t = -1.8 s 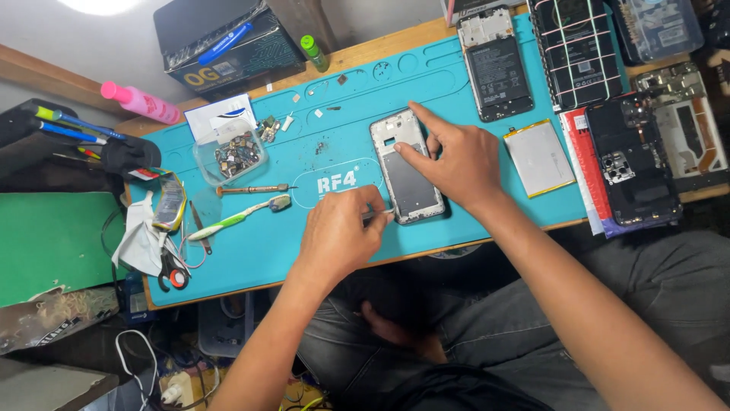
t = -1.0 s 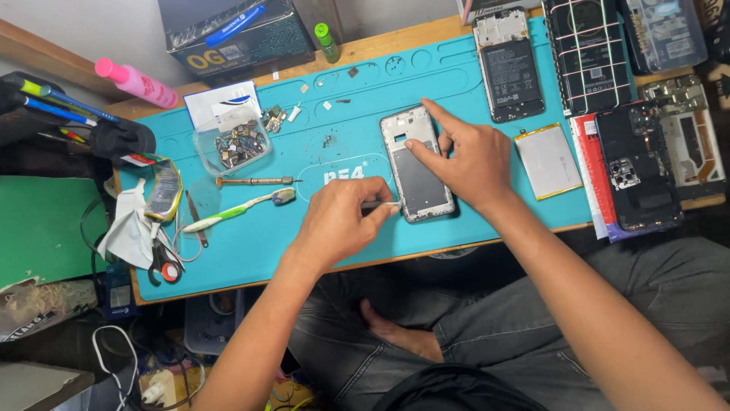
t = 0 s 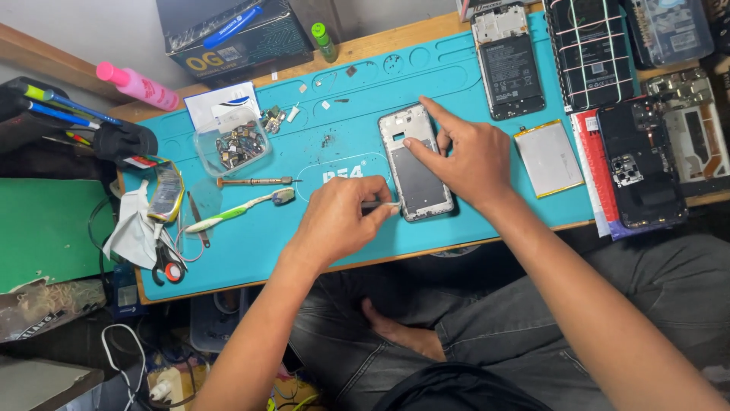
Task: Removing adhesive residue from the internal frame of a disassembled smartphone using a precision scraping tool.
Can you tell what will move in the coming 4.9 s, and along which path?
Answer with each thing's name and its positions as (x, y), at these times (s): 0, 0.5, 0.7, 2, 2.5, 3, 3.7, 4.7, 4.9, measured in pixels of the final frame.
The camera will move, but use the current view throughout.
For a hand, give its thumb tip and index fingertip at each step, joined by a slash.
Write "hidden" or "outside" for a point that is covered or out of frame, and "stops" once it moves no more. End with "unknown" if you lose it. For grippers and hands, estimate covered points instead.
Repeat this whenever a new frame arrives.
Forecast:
curved metal tweezers: (378, 204) (377, 204) (376, 199) (338, 212) (338, 212) (338, 212) (347, 200) (449, 317) (448, 332)

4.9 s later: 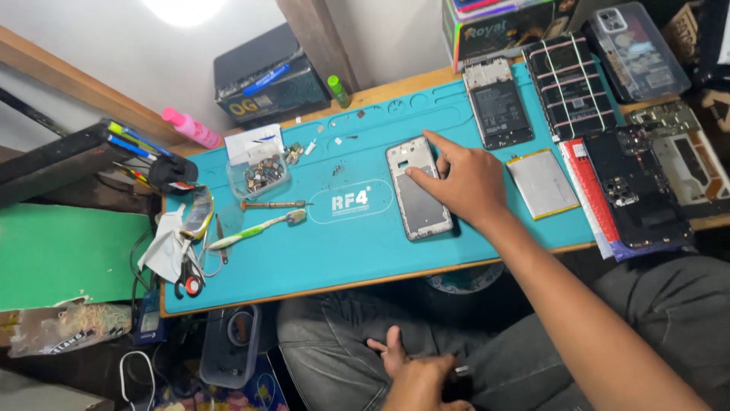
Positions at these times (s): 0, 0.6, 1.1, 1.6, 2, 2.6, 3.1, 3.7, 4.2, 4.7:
curved metal tweezers: (459, 371) (371, 257) (378, 219) (375, 217) (376, 223) (378, 216) (372, 204) (363, 223) (363, 223) (372, 211)
left hand: (469, 402)/(451, 377) (377, 255)/(378, 261) (388, 220)/(385, 226) (385, 214)/(382, 217) (389, 221)/(382, 225) (389, 214)/(381, 221) (368, 220)/(371, 202) (516, 281)/(512, 321) (478, 286)/(497, 290) (375, 224)/(361, 209)

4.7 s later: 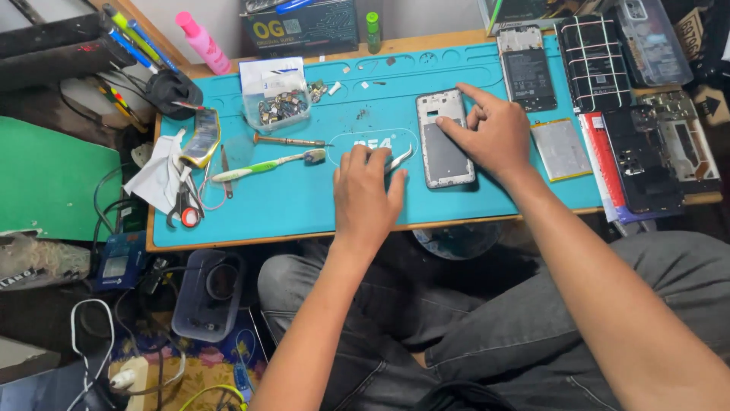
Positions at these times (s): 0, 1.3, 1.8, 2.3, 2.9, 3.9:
curved metal tweezers: (396, 162) (386, 169) (386, 169) (386, 169) (386, 169) (401, 182)

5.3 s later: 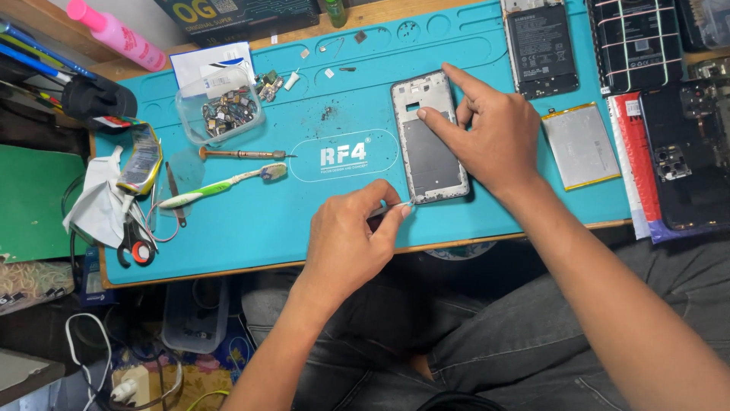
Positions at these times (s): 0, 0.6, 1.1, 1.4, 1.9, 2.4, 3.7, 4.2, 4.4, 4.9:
left hand: (404, 209)/(393, 218) (403, 205)/(392, 216) (406, 204)/(392, 218) (409, 205)/(393, 218) (405, 203)/(392, 219) (399, 206)/(390, 218) (402, 201)/(391, 218) stops

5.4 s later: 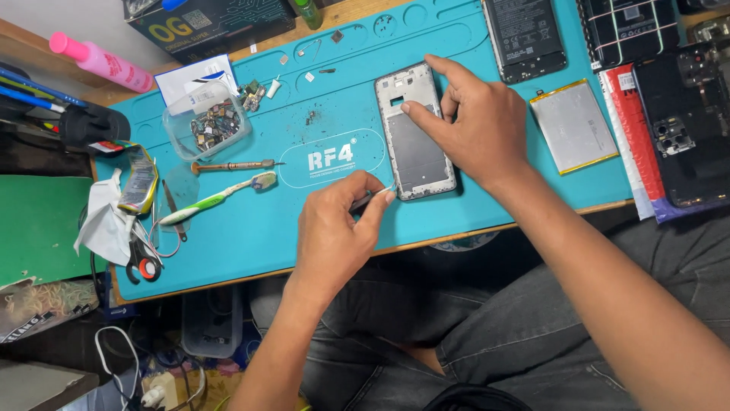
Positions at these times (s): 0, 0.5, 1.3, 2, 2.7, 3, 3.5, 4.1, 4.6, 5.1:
curved metal tweezers: (372, 200) (373, 204) (373, 202) (366, 184) (366, 184) (367, 181) (365, 169) (364, 171) (362, 158) (369, 188)
left hand: (390, 195)/(382, 209) (389, 197)/(381, 214) (392, 198)/(384, 212) (385, 182)/(377, 193) (385, 186)/(377, 193) (384, 185)/(379, 191) (382, 174)/(376, 181) (382, 172)/(376, 181) (381, 163)/(377, 164) (386, 191)/(379, 197)

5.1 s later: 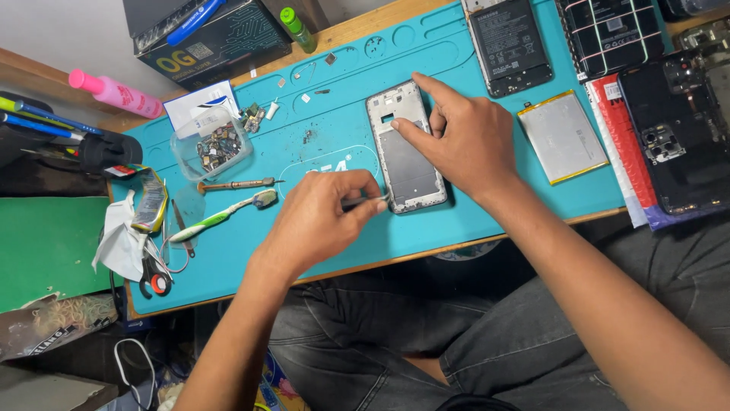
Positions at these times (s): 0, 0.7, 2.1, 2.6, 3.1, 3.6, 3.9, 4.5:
curved metal tweezers: (363, 202) (368, 221) stops
left hand: (380, 204)/(373, 210) (384, 218)/(379, 225) (382, 218)/(375, 232) stops
right hand: (399, 123)/(413, 78) (402, 122)/(417, 80) (413, 114)/(448, 82) stops

